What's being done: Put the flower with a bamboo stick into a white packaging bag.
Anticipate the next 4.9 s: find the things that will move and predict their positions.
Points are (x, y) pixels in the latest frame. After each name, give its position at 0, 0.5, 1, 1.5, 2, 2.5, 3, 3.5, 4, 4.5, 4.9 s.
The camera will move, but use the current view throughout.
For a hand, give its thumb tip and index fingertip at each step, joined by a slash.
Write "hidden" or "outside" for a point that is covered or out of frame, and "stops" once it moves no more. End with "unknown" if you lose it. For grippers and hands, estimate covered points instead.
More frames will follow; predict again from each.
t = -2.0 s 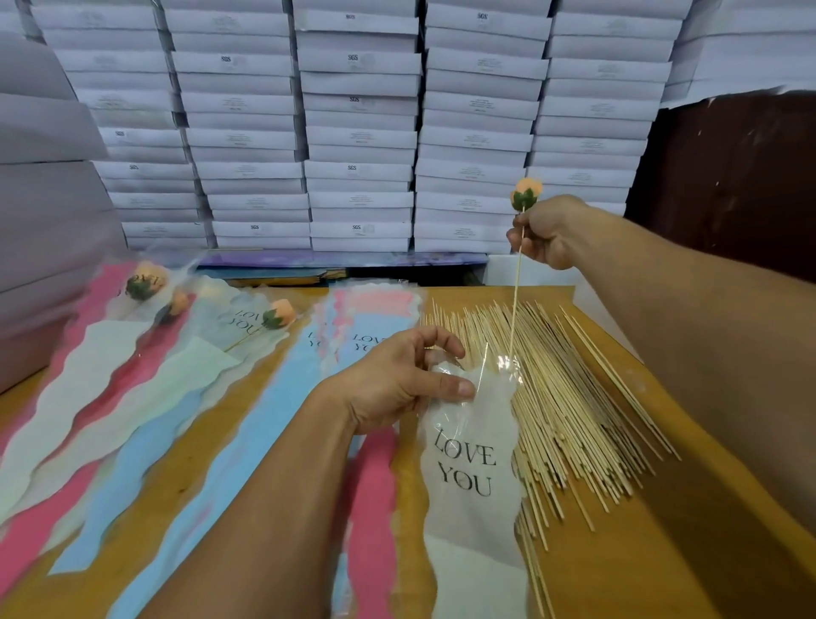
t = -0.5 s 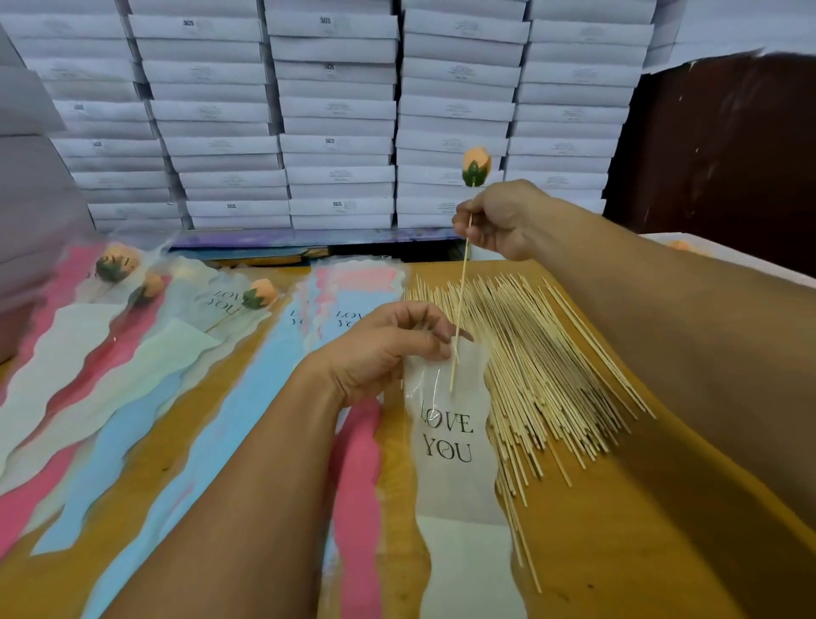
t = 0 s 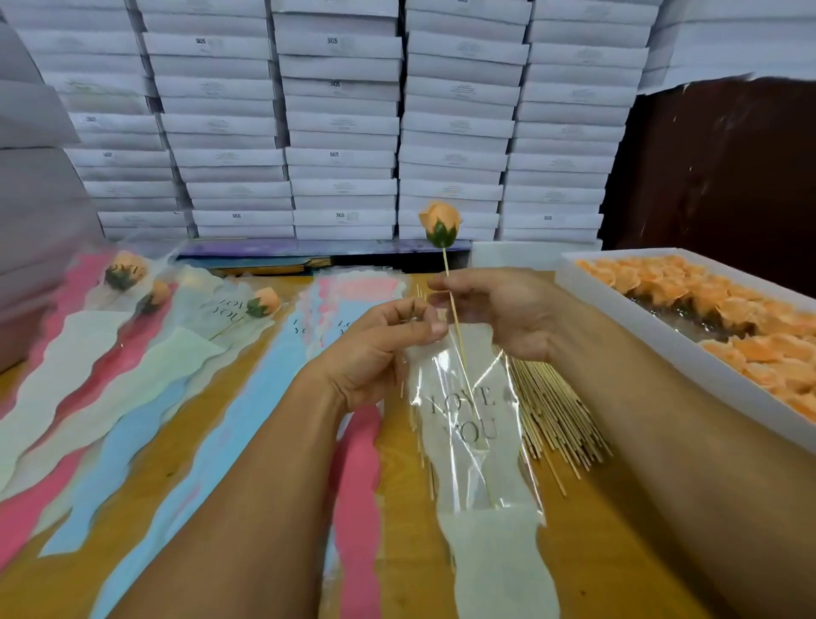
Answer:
orange rose on bamboo stick: (441, 226) (443, 245) (469, 276) (465, 307) (464, 314) (458, 366) (467, 392) (426, 323) (448, 281) (456, 253) (293, 219)
white LOVE YOU packaging bag: (487, 504) (449, 512) (448, 541) (467, 526) (485, 527) (430, 522) (423, 531) (448, 476) (473, 455) (421, 443) (273, 380)
left hand: (450, 334)/(439, 327) (444, 321)/(431, 311) (472, 352)/(459, 339) (467, 337)/(455, 328) (459, 315)/(452, 317) (468, 312)/(456, 316) (475, 335)/(461, 336) (401, 274)/(400, 281) (405, 278)/(388, 295) (439, 361)/(433, 344) (288, 307)/(285, 298)
right hand: (439, 284)/(428, 291) (474, 274)/(435, 307) (481, 273)/(463, 277) (473, 296)/(455, 297) (473, 290)/(457, 297) (470, 290)/(470, 341) (485, 283)/(483, 362) (451, 325)/(453, 363) (433, 353)/(421, 351) (455, 294)/(438, 320) (455, 308)/(432, 336)

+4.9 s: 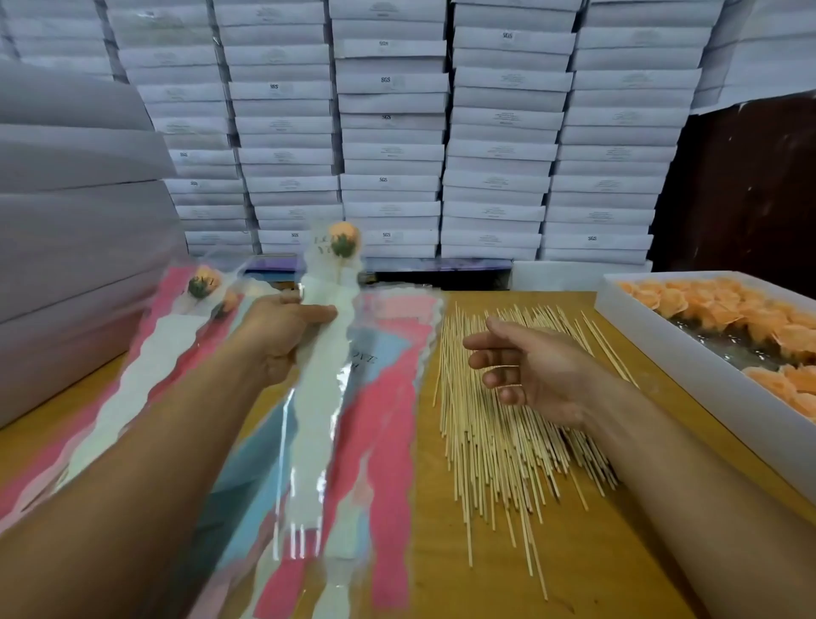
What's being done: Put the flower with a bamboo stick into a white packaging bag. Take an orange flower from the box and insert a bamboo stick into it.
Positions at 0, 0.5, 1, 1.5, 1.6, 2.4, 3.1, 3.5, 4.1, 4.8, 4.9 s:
orange rose on bamboo stick: (343, 240) (265, 288) (282, 302) stops
white LOVE YOU packaging bag: (320, 376) (205, 383) (252, 386) stops
orange rose head: hidden hidden hidden hidden hidden hidden hidden hidden hidden (675, 259) (621, 280)
left hand: (335, 317)/(333, 309) (239, 342)/(220, 322) (233, 346)/(206, 318) (288, 301)/(276, 287) (327, 297)/(318, 286) (503, 339)/(506, 334) (512, 331)/(521, 327) (516, 332)/(523, 326) (513, 332)/(522, 326) (531, 325)/(534, 318) (552, 323)/(539, 303)
right hand: (485, 323)/(463, 348) (478, 334)/(460, 355) (477, 337)/(459, 356) (477, 334)/(460, 353) (479, 335)/(461, 352) (522, 320)/(513, 319) (784, 340)/(801, 325) (796, 346)/(808, 324) outside (674, 252)/(672, 241) (626, 279)/(620, 267)

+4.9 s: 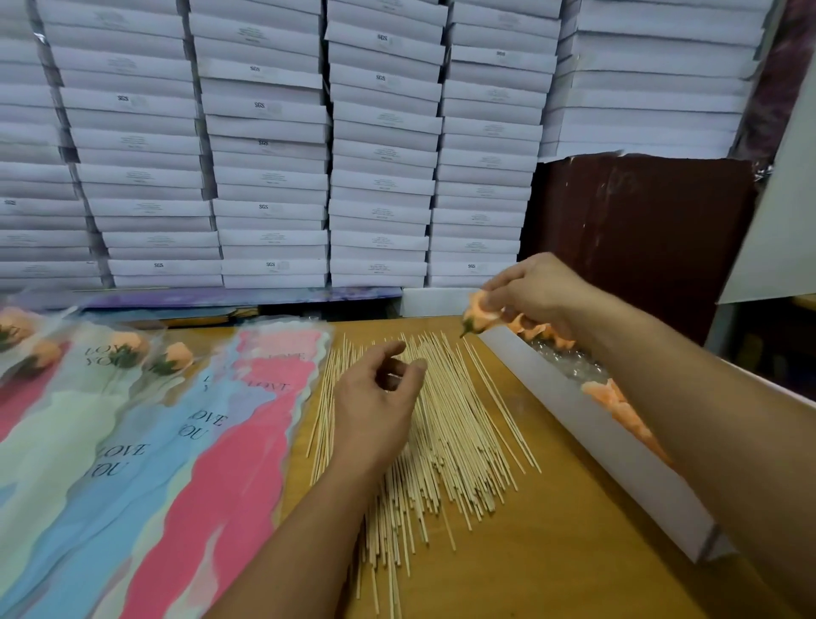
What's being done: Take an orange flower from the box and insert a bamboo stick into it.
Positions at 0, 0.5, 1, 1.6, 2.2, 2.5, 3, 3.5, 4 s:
orange rose head: (482, 311) (360, 348) (336, 343) (338, 342) (337, 327) stops
bamboo stick: hidden hidden hidden (444, 485) (455, 493) stops
left hand: (420, 358)/(408, 339) (370, 345)/(374, 351) (339, 346)/(352, 357) (340, 342)/(357, 353) (336, 320)/(366, 328) stops
right hand: (486, 310)/(480, 299) (410, 356)/(421, 377) (406, 396)/(404, 396) (407, 381)/(387, 371) (378, 387)/(335, 369) (379, 386)/(334, 358) (378, 386)/(337, 357) (377, 384)/(337, 355) (378, 387)/(343, 346)

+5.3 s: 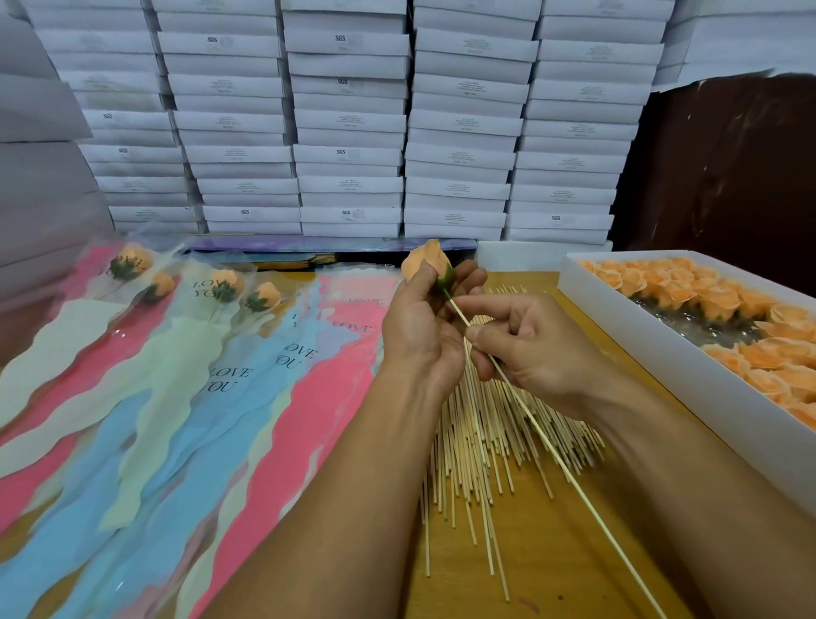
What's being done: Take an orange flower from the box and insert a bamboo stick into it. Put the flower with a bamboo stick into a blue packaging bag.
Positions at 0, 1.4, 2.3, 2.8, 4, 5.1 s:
orange rose head: (428, 264) (452, 290) (441, 297) (451, 279) (487, 260) (496, 247)
bamboo stick: (548, 444) (584, 438) (578, 443) (568, 433) (576, 423) (582, 423)
blue LOVE YOU packaging bag: (210, 447) hidden (196, 461) (171, 452) (423, 442) (438, 482)
left hand: (434, 269)/(457, 274) (324, 355)/(310, 367) (293, 352)/(271, 343) (292, 295)/(288, 308) (429, 315)/(424, 301) (404, 321)/(406, 305)
right hand: (464, 326)/(442, 299) (486, 324)/(469, 327) (479, 333)/(461, 334) (477, 316)/(471, 336) (479, 307)/(477, 317) (503, 286)/(487, 293)

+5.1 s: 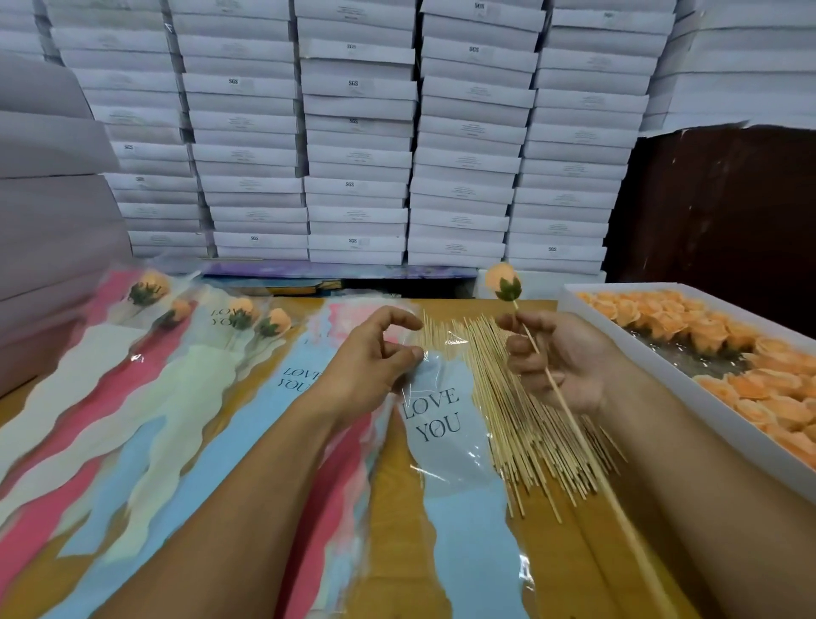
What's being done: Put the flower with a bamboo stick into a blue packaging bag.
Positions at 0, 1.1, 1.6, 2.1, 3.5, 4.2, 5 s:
orange rose head: (504, 282) (535, 238) (516, 233) (454, 271) (472, 316) (474, 354) (459, 334)
bamboo stick: (587, 449) (478, 309) (480, 335) (457, 421) (465, 459) (469, 476) (502, 413)
blue LOVE YOU packaging bag: (465, 504) (480, 530) (459, 529) (492, 515) (471, 532) (484, 546) (574, 499)
left hand: (418, 350)/(420, 335) (443, 379)/(439, 378) (444, 395)/(440, 394) (448, 372)/(444, 374) (458, 381)/(452, 375) (467, 361)/(448, 359) (459, 299)/(448, 301)
right hand: (510, 318)/(496, 325) (510, 263)/(497, 262) (500, 275)/(487, 272) (442, 325)/(430, 336) (482, 308)/(470, 300) (483, 305)/(464, 337) (465, 369)/(453, 368)

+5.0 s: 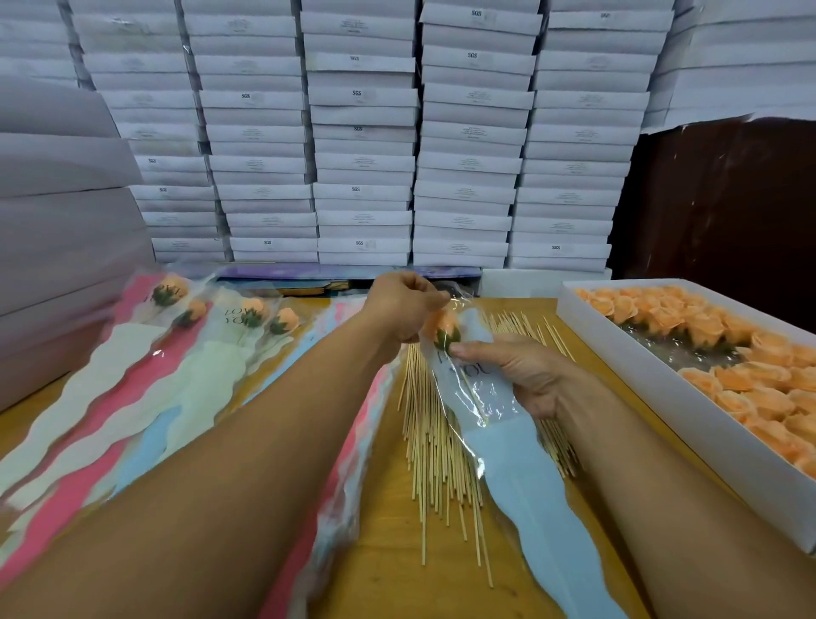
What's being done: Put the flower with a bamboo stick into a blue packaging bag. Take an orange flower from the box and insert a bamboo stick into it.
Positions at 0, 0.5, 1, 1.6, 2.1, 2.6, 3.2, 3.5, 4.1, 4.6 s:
orange rose head: (444, 328) (450, 309) (476, 285) (277, 263) (229, 292) (216, 300) stops
bamboo stick: (474, 398) (458, 374) (452, 337) hidden hidden hidden hidden (185, 336) stops
blue LOVE YOU packaging bag: (516, 466) (478, 453) (412, 440) (209, 396) (141, 399) (129, 370) stops
left hand: (447, 296)/(435, 298) (441, 310)/(415, 324) (456, 348)/(444, 342) (268, 296)/(269, 302) (215, 331)/(197, 315) (169, 329)/(148, 301) (284, 289)/(264, 269) (453, 308)/(442, 304) (473, 337)/(460, 329) (473, 340)/(459, 335)
right hand: (450, 360)/(442, 360) (447, 351)/(440, 348) (492, 289)/(451, 302) (481, 305)/(438, 337) (470, 312)/(435, 341) (481, 309)/(448, 332) (516, 311)/(499, 311) (511, 310)/(502, 319) (579, 320)/(578, 327) (672, 362)/(671, 360)

